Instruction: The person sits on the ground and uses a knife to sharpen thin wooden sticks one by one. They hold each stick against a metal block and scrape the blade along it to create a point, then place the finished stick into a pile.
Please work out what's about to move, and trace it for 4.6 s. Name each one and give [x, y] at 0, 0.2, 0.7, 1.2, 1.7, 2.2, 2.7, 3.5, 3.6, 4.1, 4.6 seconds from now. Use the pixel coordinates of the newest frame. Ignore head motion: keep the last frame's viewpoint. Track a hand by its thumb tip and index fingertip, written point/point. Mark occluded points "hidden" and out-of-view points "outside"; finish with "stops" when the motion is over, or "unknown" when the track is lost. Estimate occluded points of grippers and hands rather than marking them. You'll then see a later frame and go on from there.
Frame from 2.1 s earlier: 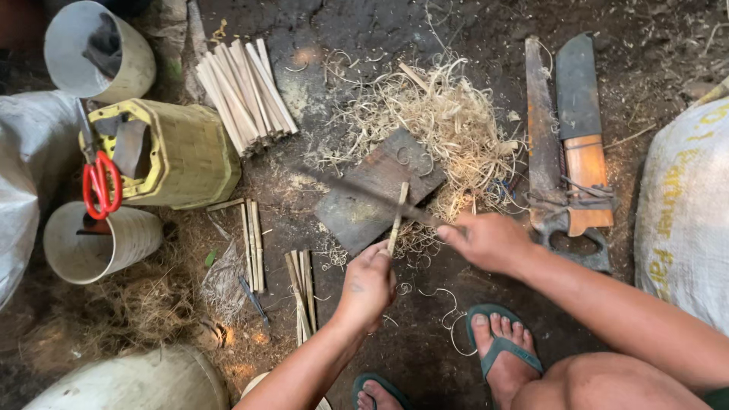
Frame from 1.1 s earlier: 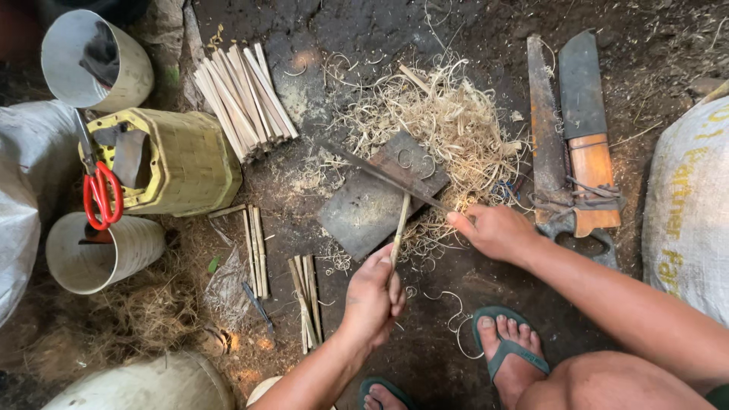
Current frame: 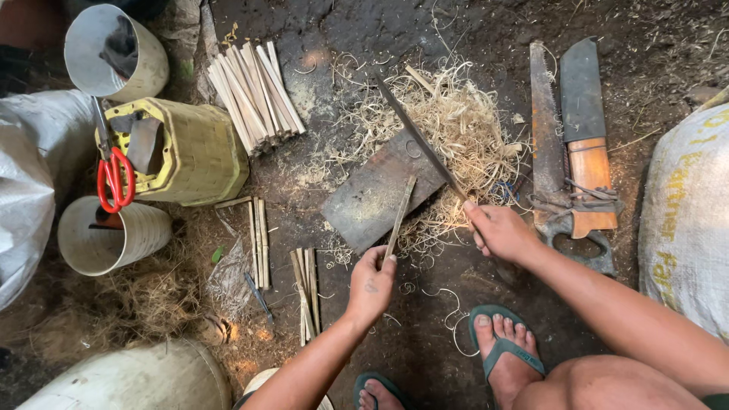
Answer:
long machete knife: [427, 150] [418, 161] [447, 117] [416, 146] [397, 172] [371, 140] [415, 190] [351, 218] [354, 219] [375, 201] [407, 188]
thin bamboo stick: [400, 219] [408, 222] [435, 222] [447, 295] [445, 305] [426, 259] [392, 217] [399, 205] [401, 205] [397, 206] [388, 217]
left hand: [393, 257]/[392, 250] [402, 261]/[406, 256] [436, 272]/[434, 264] [405, 226]/[413, 228] [400, 222]/[404, 223] [412, 233]/[407, 229] [376, 258]/[390, 247] [375, 265]/[393, 261] [370, 266]/[390, 256] [368, 262]/[389, 254] [368, 262]/[383, 254]
right hand: [467, 205]/[476, 234] [459, 214]/[469, 236] [435, 224]/[442, 220] [438, 277]/[439, 267] [438, 292]/[438, 278] [423, 256]/[428, 242] [430, 239]/[442, 233] [431, 253]/[447, 255] [434, 254]/[450, 251] [437, 233]/[451, 241] [442, 221]/[454, 233]

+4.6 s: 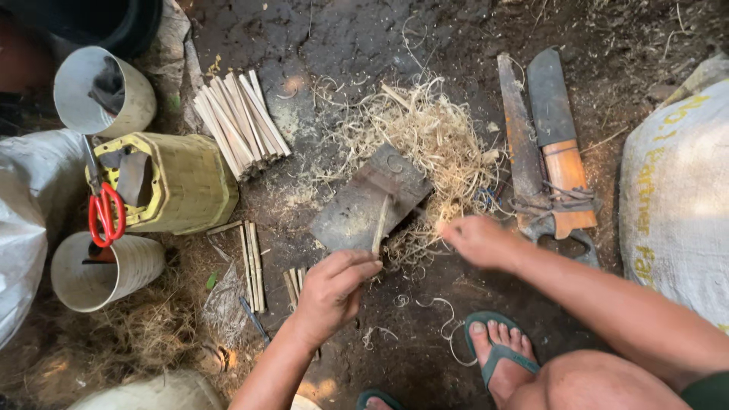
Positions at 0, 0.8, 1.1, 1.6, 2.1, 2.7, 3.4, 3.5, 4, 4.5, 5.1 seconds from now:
long machete knife: [401, 196] [377, 215] [365, 224] [397, 200] [394, 208] [394, 207] [402, 205] [387, 222] [398, 209] [331, 236] [330, 244]
left hand: [363, 273]/[377, 264] [347, 251]/[346, 246] [347, 251]/[344, 249] [352, 254]/[347, 251] [358, 258]/[352, 257] [354, 258]/[349, 257] [352, 254]/[348, 245] [350, 253]/[346, 247] [360, 262]/[355, 263] [361, 265]/[356, 267] [368, 264]/[364, 263]
right hand: [437, 227]/[450, 239] [445, 223]/[453, 242] [425, 256]/[433, 260] [439, 234]/[448, 241] [429, 244]/[441, 255] [425, 241]/[437, 251] [434, 233]/[448, 247] [427, 250]/[439, 262] [430, 242]/[444, 253] [413, 276]/[426, 274] [425, 277]/[431, 279]

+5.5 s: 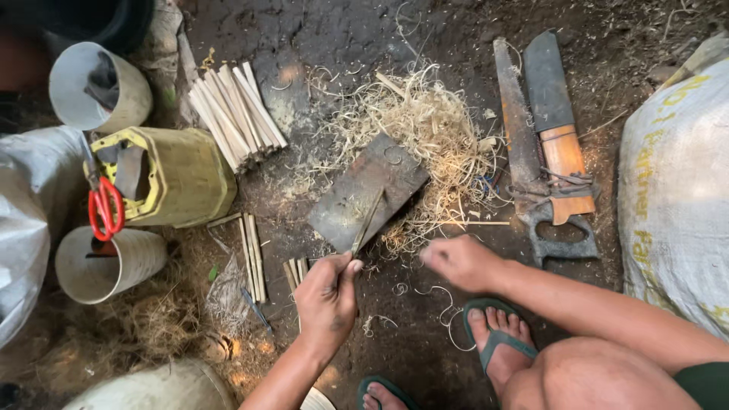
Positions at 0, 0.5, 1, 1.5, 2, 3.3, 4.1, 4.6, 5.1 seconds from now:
long machete knife: [376, 225] [390, 198] [367, 234] [380, 210] [395, 201] [395, 171] [393, 164] [413, 181] [410, 181]
thin bamboo stick: [366, 224] [362, 222] [363, 218] [358, 219] [379, 228] [300, 303] [276, 305] stops
thin bamboo stick: [247, 260] [247, 260] [247, 260] [247, 260] [247, 260] [247, 260] [237, 255] [371, 205] [384, 209]
left hand: [357, 262]/[350, 266] [354, 259]/[348, 262] [352, 252]/[351, 259] [347, 251]/[349, 258] [355, 258]/[354, 261] [303, 342]/[296, 345] [255, 288]/[259, 292] [364, 243]/[369, 249] [370, 238]/[387, 242]
right hand: [426, 255]/[435, 262] [424, 238]/[437, 253] [415, 252]/[421, 260] [416, 243]/[429, 256] [430, 233]/[446, 244] [436, 214]/[455, 215] [437, 203]/[463, 184] [445, 214]/[456, 220] [450, 222]/[457, 225]

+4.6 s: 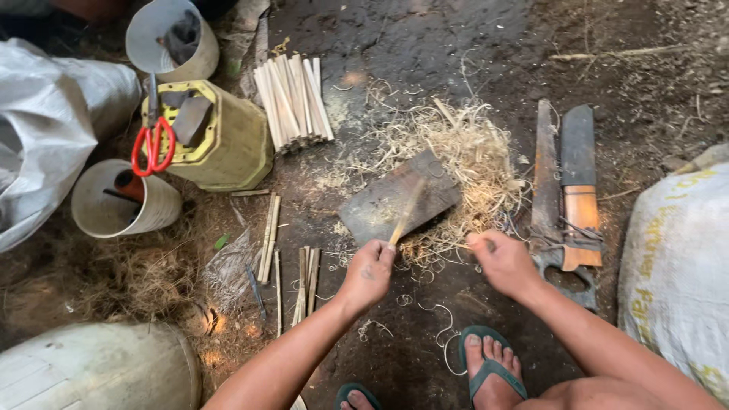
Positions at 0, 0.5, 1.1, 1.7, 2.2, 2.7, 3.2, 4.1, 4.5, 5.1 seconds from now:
long machete knife: [447, 203] [444, 202] [401, 212] [394, 202] [380, 198] [366, 219] [376, 200] [410, 198] [404, 206] [422, 202]
thin bamboo stick: [406, 213] [413, 221] [414, 214] [419, 217] [409, 225] [407, 222] [408, 224] [403, 234] stops
left hand: [391, 245]/[392, 253] [395, 244]/[409, 252] [408, 243]/[417, 248] [413, 246]/[418, 245] [410, 238]/[411, 231] [404, 244]/[403, 250] [406, 248]/[403, 237] stops
right hand: [471, 238]/[477, 248] [474, 247]/[477, 253] [455, 253]/[475, 262] [449, 246]/[462, 254] [442, 249]/[454, 263] [442, 263]/[452, 276] [437, 252]/[452, 263] [443, 241]/[460, 257] [449, 252]/[461, 268] [457, 246]/[472, 262]

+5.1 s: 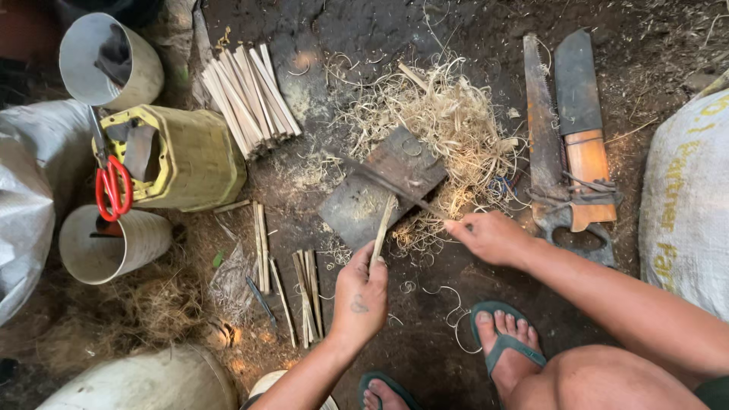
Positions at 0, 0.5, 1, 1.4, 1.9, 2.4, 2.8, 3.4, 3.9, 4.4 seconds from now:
long machete knife: [396, 190] [359, 221] [371, 195] [346, 218] [370, 177] [381, 173] [364, 171] [379, 177] stops
thin bamboo stick: [383, 231] [383, 221] [388, 226] [397, 212] [397, 215] [395, 219] [390, 221] [389, 221] [387, 216] [393, 232]
left hand: [378, 256]/[379, 239] [380, 258]/[383, 239] [381, 259]/[383, 243] [389, 244]/[393, 246] [390, 248]/[393, 228] [388, 253]/[392, 234] [382, 251]/[384, 232] [380, 251]/[381, 229] [379, 252]/[383, 232] [382, 264]/[386, 243]
right hand: [441, 233]/[461, 244] [436, 247]/[454, 252] [435, 228]/[457, 238] [428, 242]/[448, 247] [429, 220]/[450, 230] [433, 211]/[457, 222] [428, 211]/[449, 221] [431, 211]/[451, 223] [436, 211]/[448, 220] [435, 201]/[459, 213]

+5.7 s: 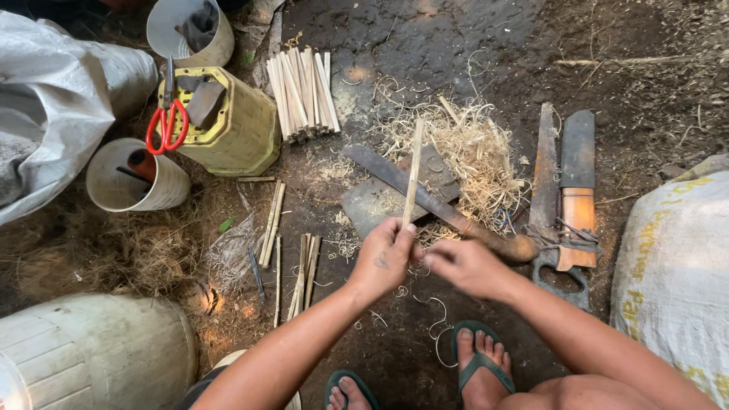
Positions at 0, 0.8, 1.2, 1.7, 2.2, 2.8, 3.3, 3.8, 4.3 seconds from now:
long machete knife: [435, 206] [445, 207] [402, 196] [402, 190] [440, 187] [420, 183] [437, 172] [435, 185] [412, 189]
thin bamboo stick: [412, 177] [415, 207] [429, 202] [428, 211] stops
left hand: [412, 227]/[415, 237] [403, 234]/[406, 244] [415, 230]/[419, 240] [412, 228]/[417, 226] [419, 238]/[422, 234] [420, 237]/[423, 230] [415, 242]/[416, 235] stops
right hand: [427, 262]/[431, 259] [476, 234]/[479, 239] [452, 246]/[467, 251] [456, 246]/[461, 256] [462, 236]/[471, 247] [462, 235]/[469, 246] [463, 222]/[475, 240] [461, 229]/[472, 245] [463, 238]/[470, 250]

